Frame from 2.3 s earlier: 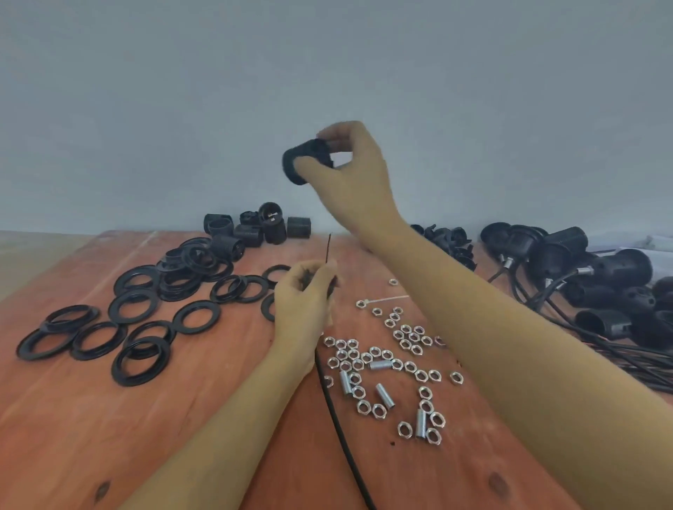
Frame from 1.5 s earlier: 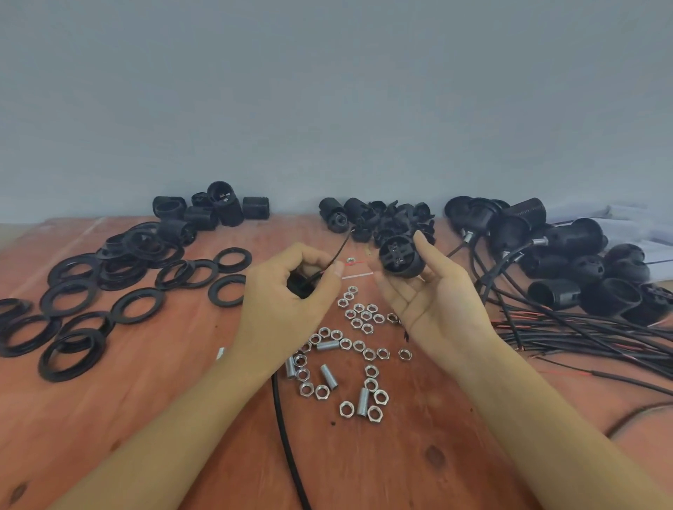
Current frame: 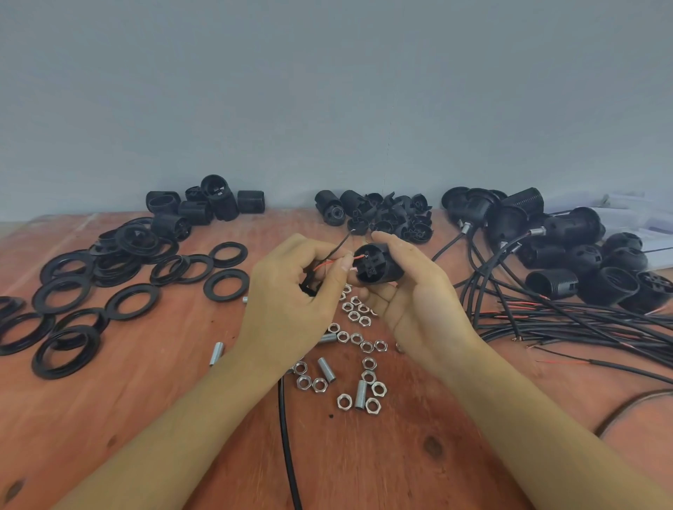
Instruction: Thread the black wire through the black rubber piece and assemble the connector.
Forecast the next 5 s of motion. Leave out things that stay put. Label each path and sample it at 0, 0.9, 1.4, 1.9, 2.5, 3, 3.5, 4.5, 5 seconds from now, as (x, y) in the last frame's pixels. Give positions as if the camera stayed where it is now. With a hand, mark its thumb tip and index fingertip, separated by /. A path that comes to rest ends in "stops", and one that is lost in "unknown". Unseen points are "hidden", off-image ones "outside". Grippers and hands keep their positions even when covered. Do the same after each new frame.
black threaded lamp socket body: (376, 263) (378, 263) (374, 264) (375, 263) (375, 270) (377, 267) (384, 270) (382, 275) (379, 286)
black cable with socket cap: (306, 286) (307, 287) (305, 288) (302, 285) (303, 291) (300, 284) (324, 299) (323, 299) (318, 295)
left hand: (342, 255)/(347, 258) (342, 255)/(342, 259) (341, 256)/(344, 256) (344, 255)/(347, 267) (344, 264)/(346, 271) (339, 249)/(343, 240) (357, 273)/(362, 266) (352, 273)/(354, 277) (348, 271)/(349, 270)
right hand: (382, 242)/(363, 235) (374, 242)/(373, 239) (370, 249)/(368, 237) (371, 245)/(371, 238) (369, 257)/(363, 239) (386, 236)/(359, 255) (393, 234)/(363, 262) (381, 239)/(368, 263) (386, 262)/(366, 263)

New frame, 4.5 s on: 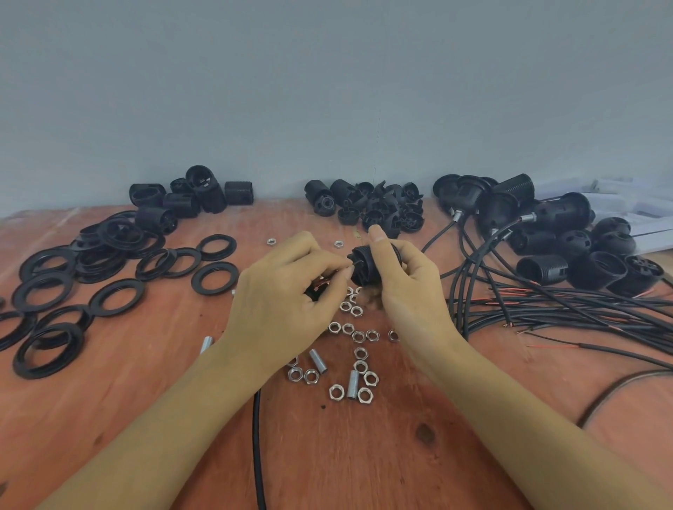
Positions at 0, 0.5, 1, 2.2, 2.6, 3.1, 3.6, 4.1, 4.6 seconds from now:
black threaded lamp socket body: (372, 265) (369, 276) (367, 276) (371, 276) stops
black cable with socket cap: (312, 290) (307, 286) (302, 284) (316, 299) (317, 299) (314, 293) (316, 296) (312, 293) (319, 303)
left hand: (341, 263)/(343, 267) (337, 261)/(338, 260) (335, 262)/(339, 261) (348, 271)/(351, 269) (347, 272)/(351, 273) (343, 267)/(344, 273) (347, 274)/(349, 278) (346, 274)/(348, 273) (346, 275)/(346, 281)
right hand: (370, 228)/(358, 253) (376, 252)/(356, 252) (348, 249)/(338, 258) (370, 237)/(348, 261) (371, 235)/(363, 270) (370, 231)/(354, 264) (365, 235)/(366, 271) (372, 229)/(369, 266) (362, 235)/(371, 267)

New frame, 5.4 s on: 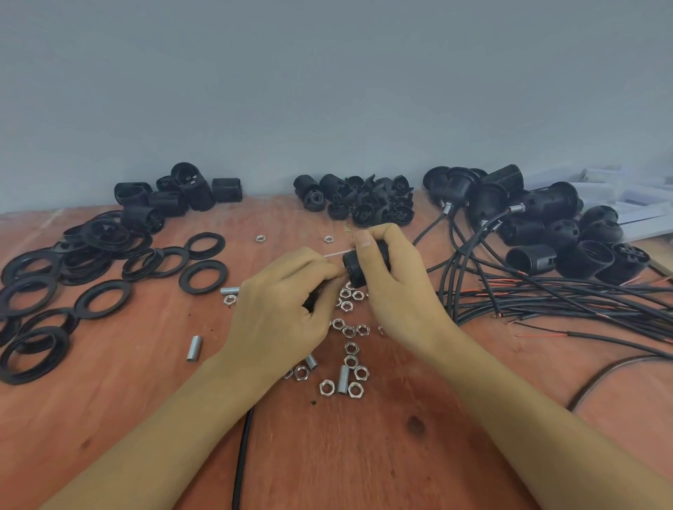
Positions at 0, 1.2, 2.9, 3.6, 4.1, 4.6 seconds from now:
black threaded lamp socket body: (365, 264) (368, 237) (355, 268) (278, 225) (214, 189) (327, 251)
black cable with socket cap: (311, 299) (336, 268) (328, 276) (258, 247) (203, 225) (292, 271)
black plastic ring: (202, 277) (202, 277) (202, 277) (230, 244) (249, 221) (351, 241)
left hand: (338, 270)/(340, 271) (341, 259)/(359, 262) (346, 261)/(355, 255) unknown
right hand: (358, 230)/(350, 246) (373, 232)/(358, 195) (354, 231)/(354, 277) (220, 291)/(214, 276) (261, 206)/(261, 228) (361, 256)/(356, 211)

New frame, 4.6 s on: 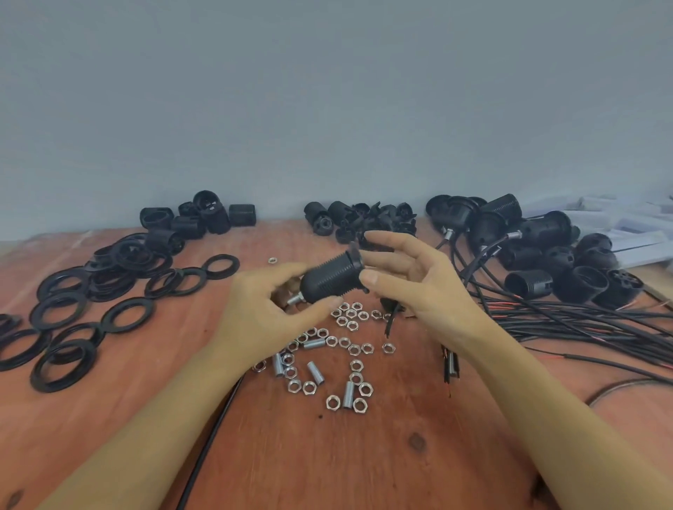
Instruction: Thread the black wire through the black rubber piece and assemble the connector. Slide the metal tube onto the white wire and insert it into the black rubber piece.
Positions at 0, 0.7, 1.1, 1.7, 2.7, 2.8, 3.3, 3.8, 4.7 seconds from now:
black threaded lamp socket body: (336, 274) (340, 276) (326, 269) (325, 267) (461, 199) (472, 186) (486, 193) stops
black cable with socket cap: (306, 291) (308, 289) (297, 283) (295, 281) (469, 223) (481, 209) (493, 209) stops
black plastic ring: (357, 266) (359, 272) (344, 264) (339, 262) (460, 189) (470, 177) (484, 188) stops
black plastic ring: (220, 266) (220, 266) (220, 266) (220, 266) (220, 266) (220, 266) (238, 269) (268, 274) (269, 275)
threaded metal tube: (314, 343) (314, 343) (314, 343) (314, 343) (314, 343) (314, 343) (314, 343) (314, 343) (332, 314)
left hand: (341, 297)/(334, 264) (340, 299)/(336, 258) (329, 290)/(319, 253) (329, 286)/(316, 250) (308, 281)/(306, 277) (296, 281)/(292, 272) (269, 284)/(255, 271) (289, 288)/(285, 291) (322, 340)/(308, 325)
right hand: (367, 279)/(363, 238) (397, 238)/(377, 314) (397, 237)/(366, 288) (368, 251)/(380, 302) (453, 223)/(466, 202) (477, 228)/(509, 193) (378, 276)/(367, 255) (311, 350)/(310, 321) (329, 314)/(333, 309)

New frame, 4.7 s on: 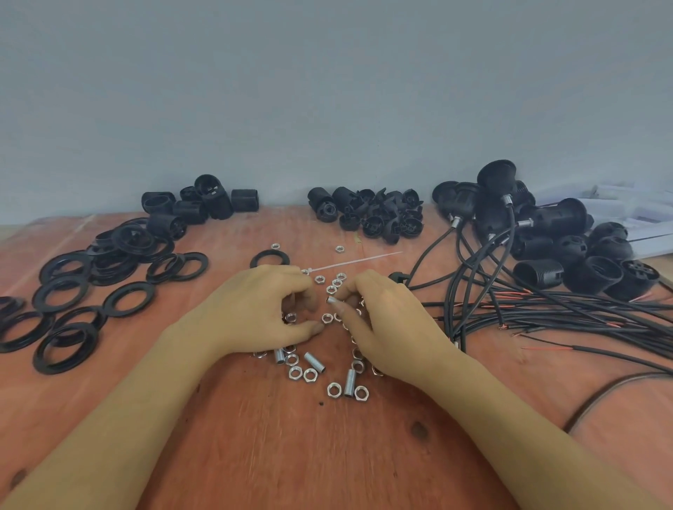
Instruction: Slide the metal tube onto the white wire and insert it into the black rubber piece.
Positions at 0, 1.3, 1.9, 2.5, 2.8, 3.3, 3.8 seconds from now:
threaded metal tube: (334, 302) (348, 273) (348, 274) (350, 269) (355, 268) (351, 267) (349, 271)
left hand: (323, 328)/(310, 313) (342, 281)/(345, 268) (341, 274)/(344, 257) (343, 272)/(348, 258) (344, 271)/(346, 253) (344, 271)/(349, 259) (340, 261)/(349, 265)
right hand: (331, 302)/(335, 297) (348, 275)/(348, 271) (348, 278)/(347, 271) (353, 274)/(348, 264) stops

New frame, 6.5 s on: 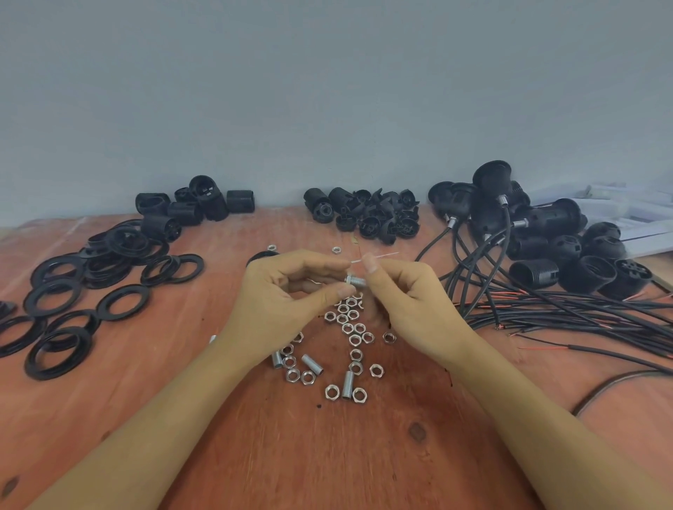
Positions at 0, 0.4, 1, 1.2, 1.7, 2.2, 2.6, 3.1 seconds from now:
threaded metal tube: (357, 281) (355, 281) (352, 282) (346, 278) (342, 274) (340, 273) (321, 261) (314, 257)
silver hex nut: (348, 279) (349, 282) (345, 281) (341, 278) (336, 272) (338, 272) (327, 263) (317, 256)
left hand: (342, 288)/(339, 270) (343, 288)/(337, 272) (340, 290)/(336, 274) (346, 289)/(345, 268) (333, 281)/(327, 264) (339, 283)/(335, 264) (332, 261)/(328, 245) (318, 260)/(317, 244)

